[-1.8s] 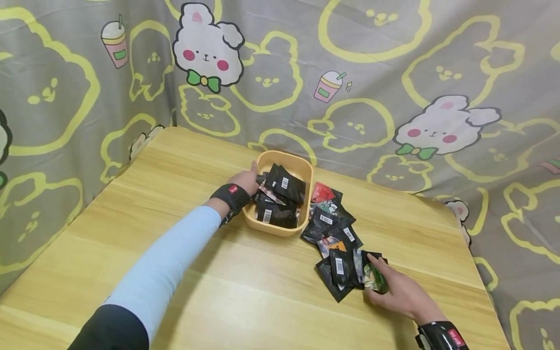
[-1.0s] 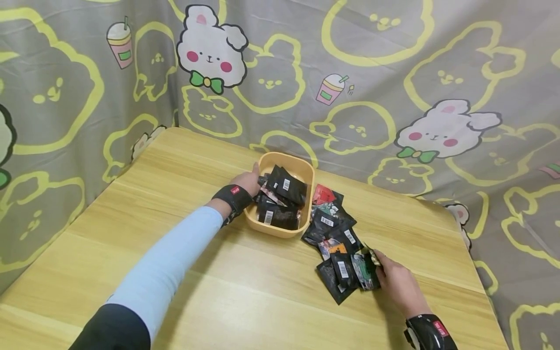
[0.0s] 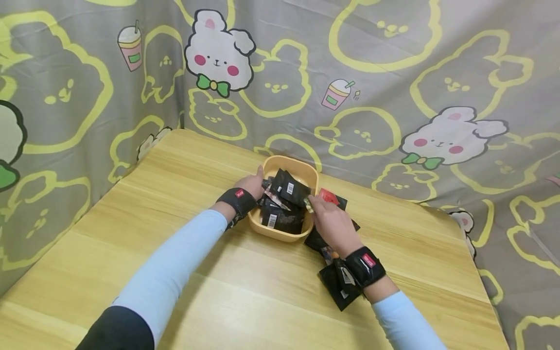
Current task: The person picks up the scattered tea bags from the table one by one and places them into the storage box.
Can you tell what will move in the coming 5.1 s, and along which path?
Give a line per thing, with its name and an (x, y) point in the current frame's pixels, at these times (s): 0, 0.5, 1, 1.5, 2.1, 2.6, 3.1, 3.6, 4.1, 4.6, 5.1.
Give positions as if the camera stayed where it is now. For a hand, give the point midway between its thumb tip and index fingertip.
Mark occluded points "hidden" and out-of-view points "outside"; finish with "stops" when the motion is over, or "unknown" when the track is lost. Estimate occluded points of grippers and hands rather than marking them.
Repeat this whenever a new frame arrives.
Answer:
green and yellow tea bag: (309, 204) (293, 202) stops
green and grey tea bag: (370, 280) (370, 280) (370, 280) (371, 278) (370, 266) (364, 236) (313, 204) (278, 217) stops
black tea bag with barcode: (347, 276) (347, 276) (347, 276) (347, 276) (347, 276) (347, 276) (347, 276) (347, 276) (350, 276) (354, 276) (351, 265)
right hand: (318, 204) (299, 213) (344, 254) (372, 280) (383, 269) (379, 238) (325, 207) (306, 223) (336, 253) (351, 278) (363, 268)

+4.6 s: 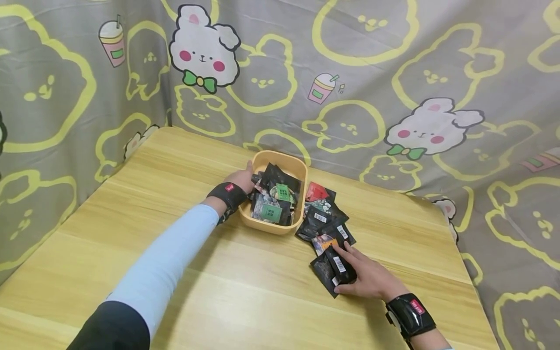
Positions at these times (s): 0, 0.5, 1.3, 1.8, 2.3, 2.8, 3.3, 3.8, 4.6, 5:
black tea bag with barcode: (342, 265) (340, 254) (324, 194) (281, 186) stops
black tea bag with barcode: (328, 275) (328, 275) (328, 275) (328, 275) (328, 275) (328, 275) (331, 269) (336, 265) (344, 218) (304, 181)
right hand: (339, 267) (351, 257) (334, 195) (283, 186) (302, 212) (328, 253) (331, 264) (342, 263) (357, 221) (316, 184)

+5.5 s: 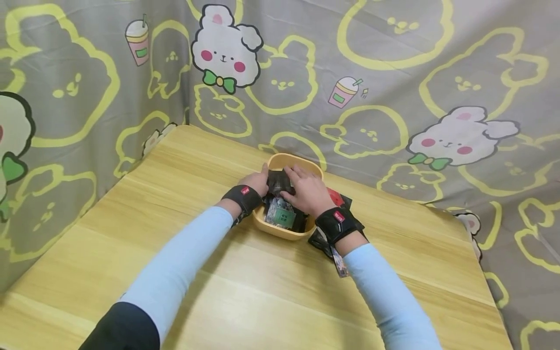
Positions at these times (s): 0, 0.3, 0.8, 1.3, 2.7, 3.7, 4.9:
orange label tea bag: (339, 262) (339, 262) (339, 262) (352, 256) (346, 205) (288, 186) (288, 186)
black tea bag with barcode: (366, 248) (366, 248) (366, 248) (366, 248) (366, 248) (366, 248) (364, 214)
right hand: (290, 179) (305, 193) (334, 218) (350, 251) (353, 210) (337, 203) (373, 218)

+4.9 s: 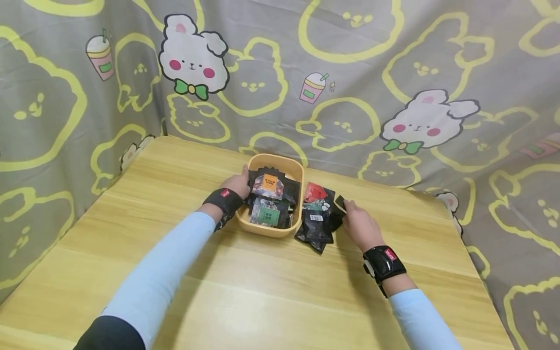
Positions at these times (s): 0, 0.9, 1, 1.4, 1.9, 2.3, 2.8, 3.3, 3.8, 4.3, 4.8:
black tea bag with barcode: (340, 204) (283, 176) (285, 181) (285, 181) (285, 181) (285, 181) (285, 181) hidden hidden hidden hidden
black tea bag with barcode: (316, 225) (316, 225) (316, 225) (311, 225) (315, 221) (338, 212) (302, 185) (267, 184) stops
right hand: (352, 208) (294, 180) (300, 184) (316, 207) (329, 224) (350, 219) (314, 188) (278, 188) (314, 190) (320, 208) (318, 215)

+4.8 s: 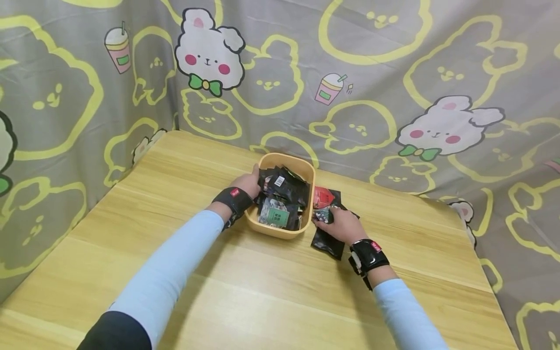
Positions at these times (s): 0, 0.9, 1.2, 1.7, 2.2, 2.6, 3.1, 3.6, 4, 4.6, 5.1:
teal and white patterned tea bag: (324, 215) (321, 199) (296, 189) (276, 217) stops
black tea bag with barcode: (352, 215) (352, 215) (352, 215) (352, 215) (335, 217) (338, 220) (333, 219) (303, 199) (277, 199) (278, 208) (278, 208)
right hand: (328, 219) (331, 203) (301, 194) (336, 194) (341, 215) (346, 220) (345, 215) (319, 196) (291, 193) (327, 202) (330, 229)

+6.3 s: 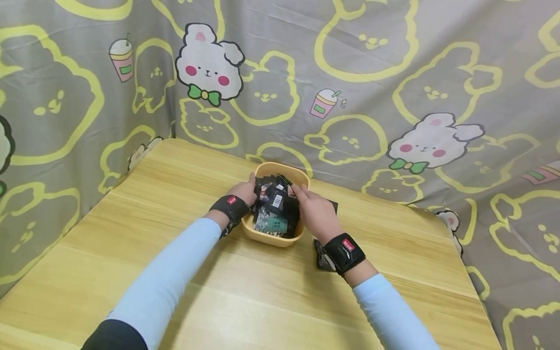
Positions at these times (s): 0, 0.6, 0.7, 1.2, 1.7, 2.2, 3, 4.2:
pink patterned tea bag: (291, 190) (271, 221) stops
red and black tea bag: (333, 207) (333, 207) (333, 207) (333, 207) (318, 202) (316, 204) (305, 170) (291, 188)
right hand: (303, 194) (289, 202) (296, 198) (327, 193) (322, 200) (323, 208) (314, 173) (327, 224)

